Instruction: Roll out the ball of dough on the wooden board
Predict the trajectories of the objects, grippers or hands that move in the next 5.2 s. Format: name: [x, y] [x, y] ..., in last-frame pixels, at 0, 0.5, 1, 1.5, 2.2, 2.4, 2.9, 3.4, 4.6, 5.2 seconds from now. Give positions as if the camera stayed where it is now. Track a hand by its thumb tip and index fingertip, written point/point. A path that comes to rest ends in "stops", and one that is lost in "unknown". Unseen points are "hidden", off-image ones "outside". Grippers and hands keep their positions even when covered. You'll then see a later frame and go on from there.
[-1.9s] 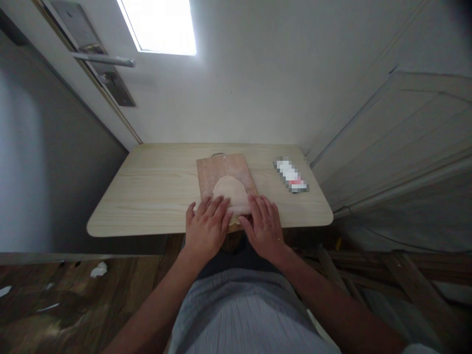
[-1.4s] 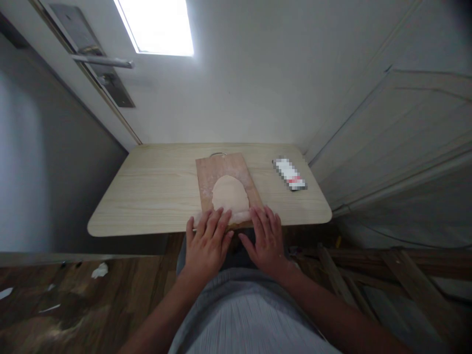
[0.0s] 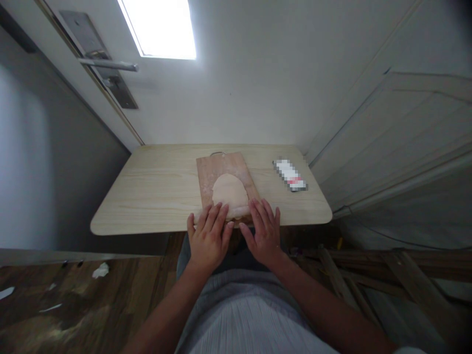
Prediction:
wooden rolling pin: [230, 212] [231, 206] [230, 203] [230, 199] [229, 193] [229, 189] [229, 188] [230, 195] [230, 211] [230, 216]
left hand: [229, 224]/[229, 206] [229, 211]/[227, 195] [228, 203]/[226, 189] [227, 194]/[225, 184] [224, 184]/[222, 177] [223, 181]/[221, 173] [222, 180]/[220, 173] [225, 188]/[223, 179] [227, 221]/[229, 202] [228, 231]/[230, 214]
right hand: [244, 225]/[249, 204] [241, 213]/[246, 193] [238, 205]/[243, 188] [236, 196]/[241, 182] [234, 185]/[238, 174] [234, 182]/[237, 172] [234, 181]/[238, 170] [236, 189]/[240, 179] [238, 227]/[247, 202] [245, 234]/[251, 212]

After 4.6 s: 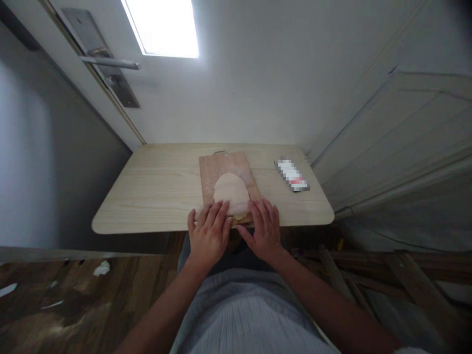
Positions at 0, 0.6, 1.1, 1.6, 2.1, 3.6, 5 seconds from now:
wooden rolling pin: [231, 210] [231, 216] [231, 214] [232, 207] [231, 201] [229, 188] [232, 207]
left hand: [229, 221]/[230, 202] [229, 231]/[231, 214] [229, 226]/[230, 209] [230, 214]/[228, 196] [228, 199]/[226, 186] [224, 178]/[221, 171] [229, 216]/[228, 198]
right hand: [240, 227]/[249, 202] [246, 234]/[252, 212] [246, 229]/[250, 208] [244, 215]/[247, 196] [241, 199]/[243, 184] [236, 179]/[239, 169] [244, 218]/[248, 196]

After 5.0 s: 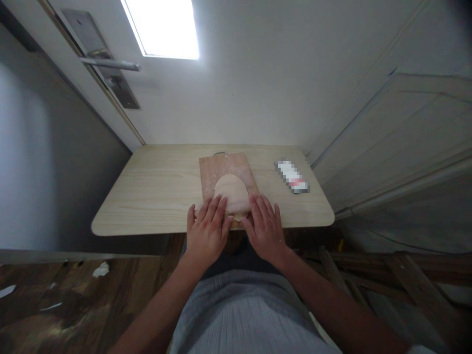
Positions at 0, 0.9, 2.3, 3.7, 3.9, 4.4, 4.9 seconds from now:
wooden rolling pin: [232, 208] [232, 201] [228, 183] [232, 200] [231, 197] [226, 190] [223, 184]
left hand: [230, 218]/[228, 199] [228, 203]/[226, 187] [222, 173]/[220, 167] [227, 199]/[222, 184] [226, 195]/[221, 182] [222, 182]/[218, 173] [219, 172]/[215, 168]
right hand: [245, 219]/[249, 197] [241, 202]/[246, 186] [233, 173]/[236, 164] [237, 196]/[244, 181] [237, 192]/[243, 178] [231, 176]/[234, 167] [227, 168]/[230, 158]

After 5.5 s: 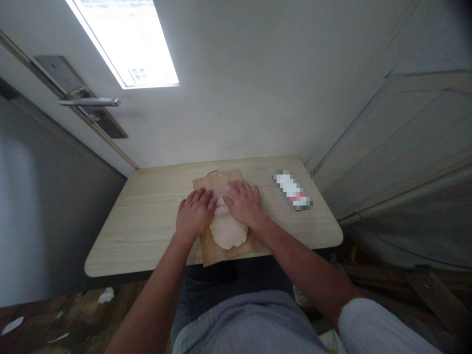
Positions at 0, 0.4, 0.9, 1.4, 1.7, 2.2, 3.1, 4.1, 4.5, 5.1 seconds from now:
wooden rolling pin: [221, 209] [224, 209] [230, 225] [228, 223] [227, 222] [227, 217] [228, 222] [231, 238] [230, 236] [229, 229]
flattened pale dough: [227, 224] [227, 224] [236, 240] stops
wooden cutting board: [226, 212] [226, 212] [235, 229] stops
left hand: [215, 201]/[212, 194] [216, 199]/[213, 188] [224, 216]/[220, 203] [222, 212]/[220, 202] [220, 209]/[218, 202] [219, 202]/[216, 198] [219, 208]/[217, 206] [223, 239]/[221, 225] [222, 235]/[221, 223] [220, 223]/[219, 214]
right hand: [225, 195]/[229, 184] [230, 195]/[232, 183] [238, 210]/[239, 196] [235, 207]/[238, 193] [233, 205]/[236, 191] [230, 199]/[236, 185] [235, 206]/[238, 194] [241, 234]/[244, 216] [239, 230]/[242, 214] [236, 217]/[239, 203]

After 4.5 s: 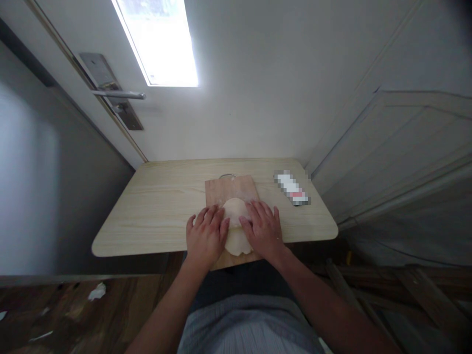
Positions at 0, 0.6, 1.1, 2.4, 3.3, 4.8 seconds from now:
wooden rolling pin: [234, 223] [233, 217] [230, 210] [228, 200] [233, 213] [248, 236]
left hand: [227, 221]/[225, 211] [225, 209]/[223, 203] [224, 200]/[222, 197] [220, 179]/[215, 184] [227, 203]/[223, 195] [232, 246]/[231, 231]
right hand: [242, 218]/[245, 204] [240, 206]/[242, 195] [236, 196]/[240, 186] [233, 179]/[239, 175] [239, 200]/[246, 188] [269, 239]/[268, 228]

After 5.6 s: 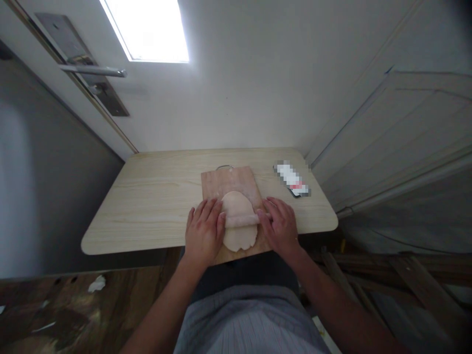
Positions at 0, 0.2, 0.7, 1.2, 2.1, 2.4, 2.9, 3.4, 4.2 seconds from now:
wooden rolling pin: [240, 220] [240, 217] [240, 217] [242, 230] [241, 232] [240, 227] [239, 217] [240, 221] [240, 236]
left hand: [223, 216]/[223, 204] [223, 209]/[222, 198] [223, 207]/[221, 197] [224, 236]/[222, 215] [225, 244]/[221, 220] [227, 235]/[220, 212] [226, 217]/[222, 201] [226, 226]/[222, 207] [219, 230]/[220, 218]
right hand: [260, 212]/[261, 202] [259, 206]/[260, 199] [259, 207]/[261, 197] [262, 237]/[268, 215] [258, 243]/[267, 218] [256, 235]/[264, 212] [254, 216]/[260, 197] [256, 226]/[263, 205] [259, 230]/[260, 217]

